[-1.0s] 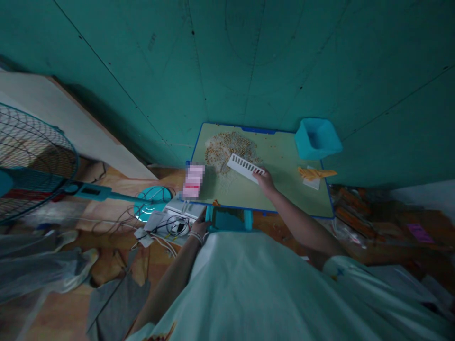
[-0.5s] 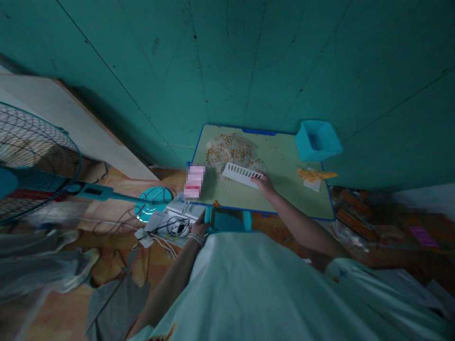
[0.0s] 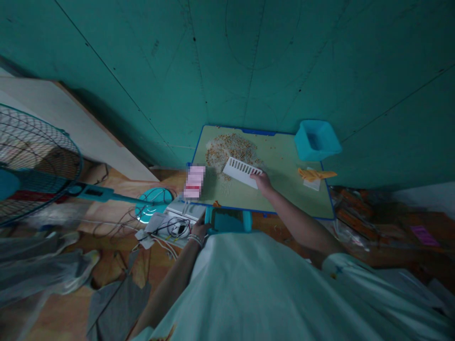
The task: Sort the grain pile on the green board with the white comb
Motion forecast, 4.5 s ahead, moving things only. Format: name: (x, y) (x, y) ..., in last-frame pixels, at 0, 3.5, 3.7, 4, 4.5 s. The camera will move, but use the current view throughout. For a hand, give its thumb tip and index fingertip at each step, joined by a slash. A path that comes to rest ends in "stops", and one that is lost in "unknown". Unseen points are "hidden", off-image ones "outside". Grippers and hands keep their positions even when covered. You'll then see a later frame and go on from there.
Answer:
white slotted plastic comb: (243, 172) (231, 191) (230, 194) (230, 197) (234, 192)
teal rectangular plastic container: (229, 222) (220, 218) (222, 218) stops
left hand: (211, 226)/(212, 218) (203, 221)/(200, 219) (204, 220)/(201, 218) (206, 219)/(204, 217) (207, 219)/(205, 217)
right hand: (251, 175)/(251, 174) (240, 193)/(240, 192) (239, 195)/(238, 194) (238, 198)/(239, 197) (244, 195)/(246, 194)

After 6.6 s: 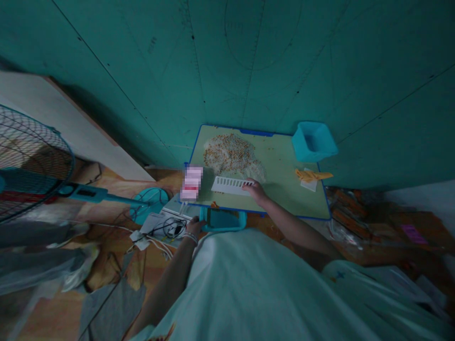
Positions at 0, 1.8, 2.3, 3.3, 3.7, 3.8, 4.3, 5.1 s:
white slotted plastic comb: (233, 186) (236, 197) (241, 197) (237, 192) (237, 195) (238, 196) (241, 191) (239, 198)
right hand: (243, 187)/(243, 186) (247, 196)/(249, 195) (252, 196)/(254, 196) (247, 192)/(248, 192) (247, 194)/(248, 193) (247, 196)/(248, 195) (252, 193)/(254, 193) (249, 197)/(251, 197)

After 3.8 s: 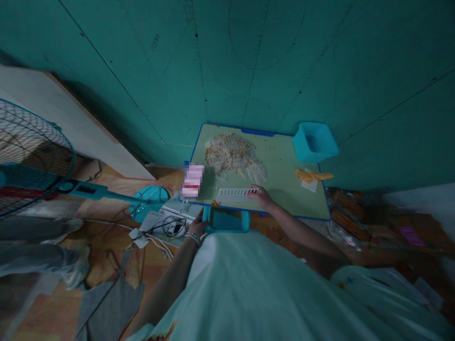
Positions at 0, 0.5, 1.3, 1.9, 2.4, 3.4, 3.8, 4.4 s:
white slotted plastic comb: (238, 195) (242, 191) (240, 197) (241, 199) (241, 192) (246, 182) (261, 181) (263, 171)
right hand: (247, 195)/(249, 194) (252, 193)/(254, 192) (249, 196)/(251, 196) (252, 199)/(254, 199) (251, 194)/(252, 194) (251, 189)/(253, 189) (264, 187)/(266, 187) (265, 177)/(267, 176)

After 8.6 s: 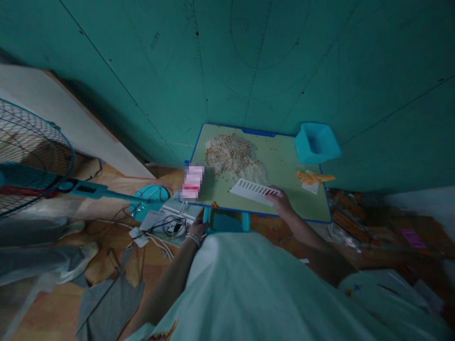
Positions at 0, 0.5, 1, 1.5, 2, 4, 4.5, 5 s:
white slotted plastic comb: (255, 191) (256, 201) (244, 179) (236, 178) (238, 181) (238, 203) (230, 188) (235, 203)
right hand: (266, 195)/(265, 193) (267, 205)/(263, 202) (255, 185)/(249, 181) (247, 184)/(241, 180) (248, 186)/(242, 183) (251, 207)/(243, 204) (242, 191)/(234, 189) (250, 204)/(240, 203)

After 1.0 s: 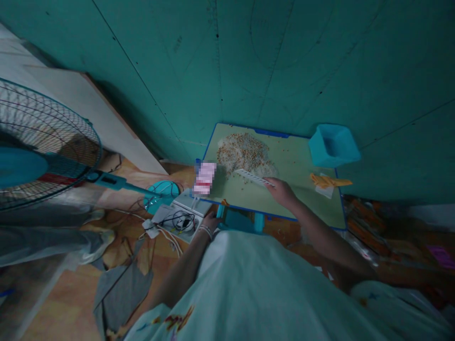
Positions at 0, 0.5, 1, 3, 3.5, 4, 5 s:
white slotted plastic comb: (255, 178) (246, 177) (248, 179) (248, 202) (240, 186) (245, 201) (233, 198)
teal rectangular plastic container: (240, 221) (239, 221) (240, 221) (239, 220) (237, 221) (235, 220) (224, 215)
left hand: (221, 220)/(221, 216) (222, 221)/(221, 215) (223, 221)/(222, 216) (222, 220)/(221, 216) (219, 222)/(219, 217) (218, 220)/(216, 216) (207, 217)/(205, 216)
right hand: (266, 184)/(259, 180) (258, 183)/(252, 178) (258, 185)/(252, 182) (260, 205)/(253, 202) (252, 190)/(244, 187) (260, 203)/(250, 201) (246, 201)/(237, 200)

